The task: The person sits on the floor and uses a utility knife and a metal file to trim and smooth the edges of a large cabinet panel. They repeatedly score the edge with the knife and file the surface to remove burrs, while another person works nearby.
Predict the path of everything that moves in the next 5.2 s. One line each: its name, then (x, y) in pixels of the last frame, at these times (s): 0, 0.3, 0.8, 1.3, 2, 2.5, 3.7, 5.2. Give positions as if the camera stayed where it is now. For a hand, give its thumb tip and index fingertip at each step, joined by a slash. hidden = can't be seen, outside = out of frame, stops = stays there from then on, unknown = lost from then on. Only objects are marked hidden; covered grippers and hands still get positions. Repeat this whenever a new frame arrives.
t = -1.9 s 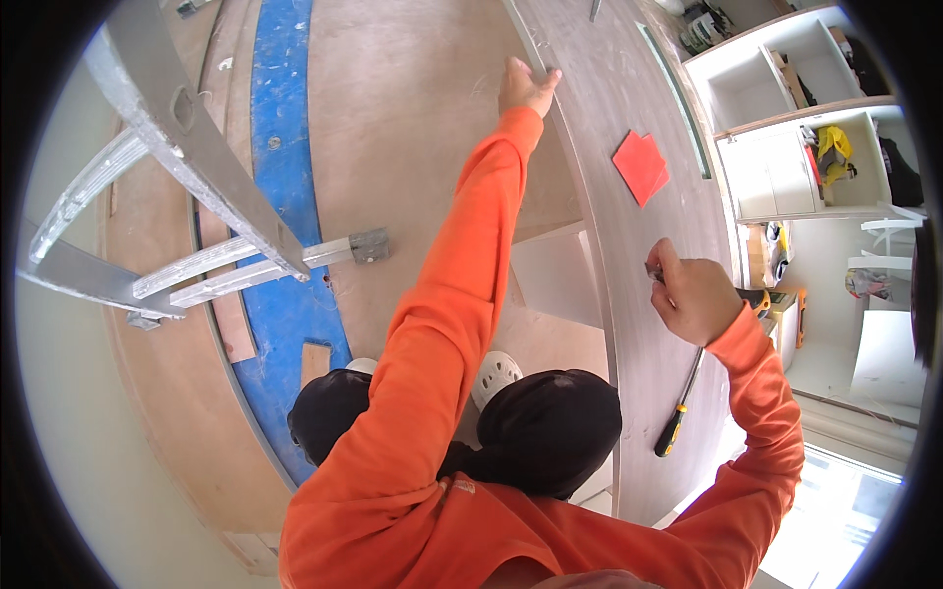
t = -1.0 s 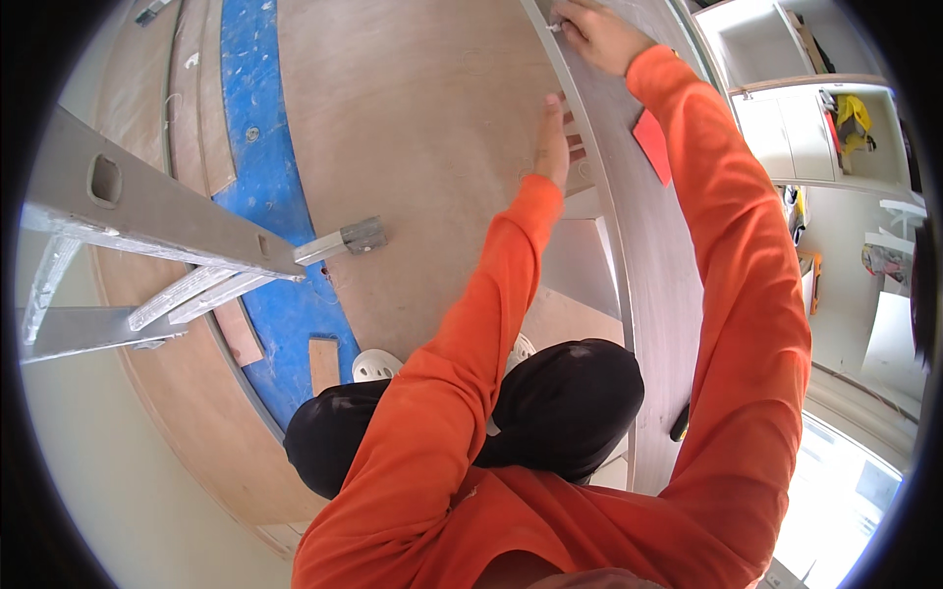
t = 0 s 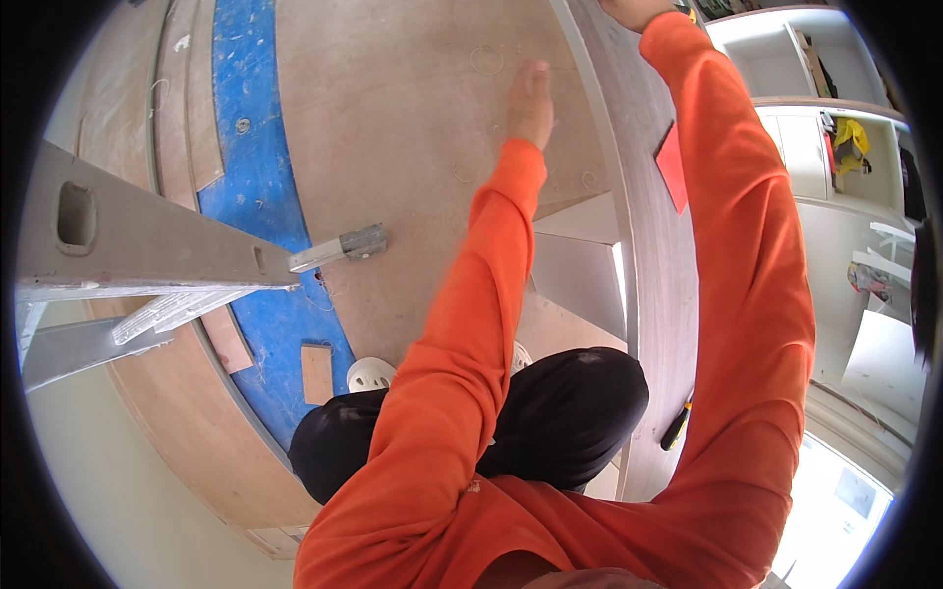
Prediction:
yellow and black utility knife: (685, 12) outside outside outside (668, 32) (696, 125) (722, 223) (690, 377)
left hand: (554, 66)/(534, 63) (643, 113)/(601, 83) (640, 116)/(602, 83) (605, 102)/(610, 98) (508, 108)/(559, 111) (524, 60)/(574, 80) (598, 98)/(581, 92) (594, 86)/(583, 89)
right hand: outside outside outside outside (592, 25)/(582, 19) (624, 118)/(607, 109) (652, 225)/(643, 206) (637, 400)/(636, 393)

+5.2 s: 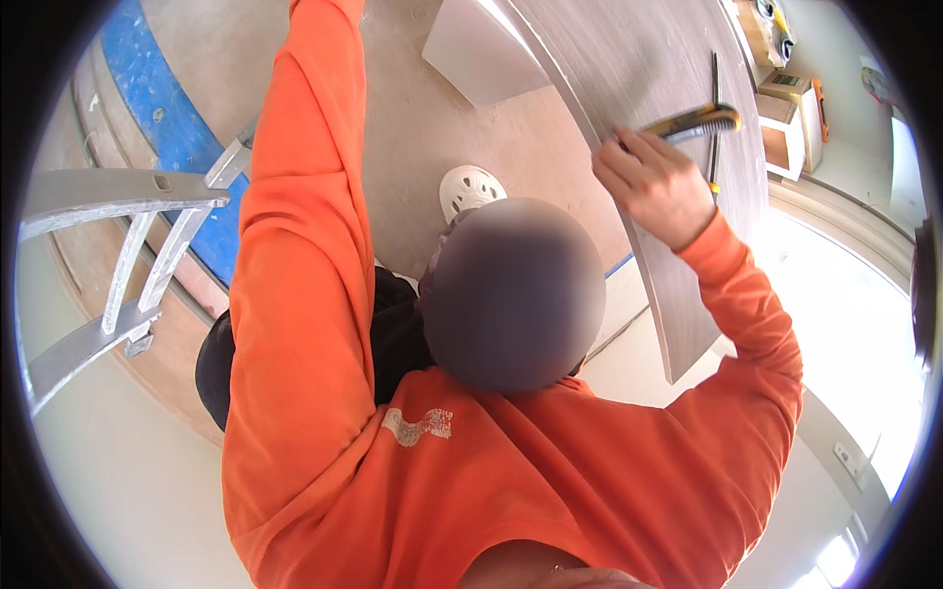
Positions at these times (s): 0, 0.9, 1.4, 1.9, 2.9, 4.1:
yellow and black utility knife: (682, 125) outside outside outside stops
metal file with black and yellow handle: (715, 147) (715, 147) (715, 147) (715, 147) (676, 397) (632, 319)
left hand: outside outside outside outside (596, 135)/(639, 144) (623, 224)/(648, 288)
right hand: (620, 177)/(611, 164) outside unknown

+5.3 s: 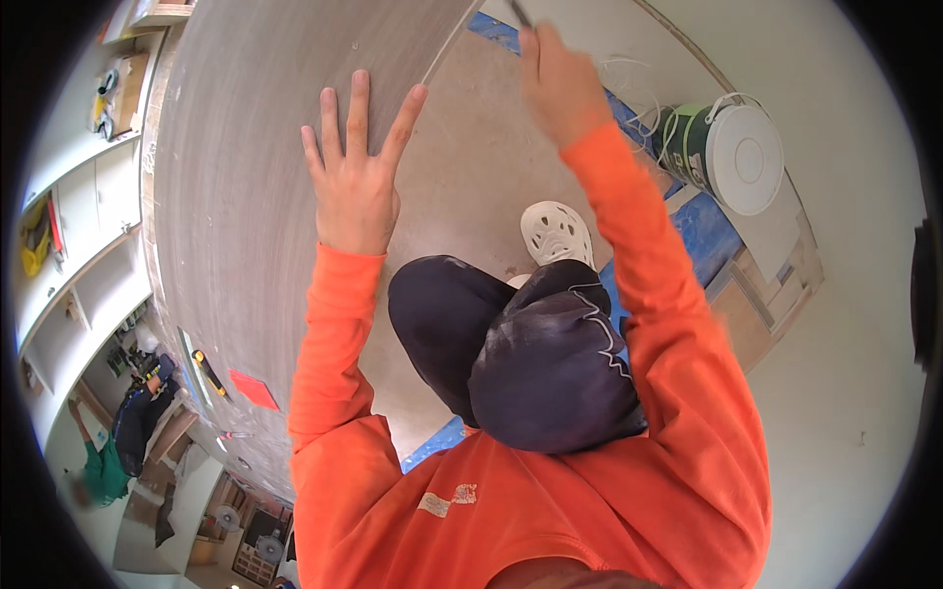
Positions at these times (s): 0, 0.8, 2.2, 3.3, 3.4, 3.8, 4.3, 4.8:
metal file with black and yellow handle: (519, 12) (528, 15) (492, 35) outside outside outside outside outside
left hand: (347, 168)/(424, 86) (386, 114)/(450, 47) (391, 106)/(398, 56) (374, 99)/(445, 21) (376, 98)/(445, 22) (380, 95)/(448, 20) (388, 80)/(457, 10) (379, 117)/(431, 50)
right hand: (514, 51)/(524, 47) (532, 58)/(534, 47) (519, 62)/(525, 62) outside/(570, 6) outside outside outside outside/(568, 4)

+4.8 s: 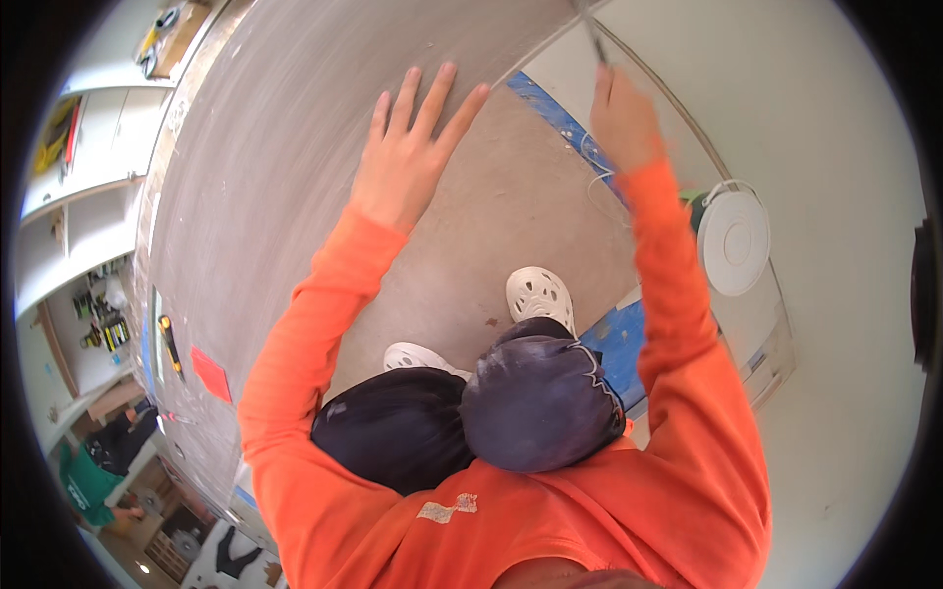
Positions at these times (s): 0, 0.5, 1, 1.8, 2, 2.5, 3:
metal file with black and yellow handle: (594, 37) (473, 158) (505, 138) (532, 156) (528, 90) (541, 108) (516, 127)
left hand: (413, 137)/(480, 87) (331, 245)/(375, 186) (364, 227)/(408, 185) (369, 219)/(397, 174) (365, 217)/(399, 174) (349, 221)/(394, 177) (330, 234)/(385, 181)
right hand: (598, 67)/(603, 76) (509, 216)/(520, 221) (518, 168)/(535, 174) (536, 198)/(547, 201) (533, 149)/(544, 153) (535, 136)/(542, 134) (517, 149)/(522, 146)

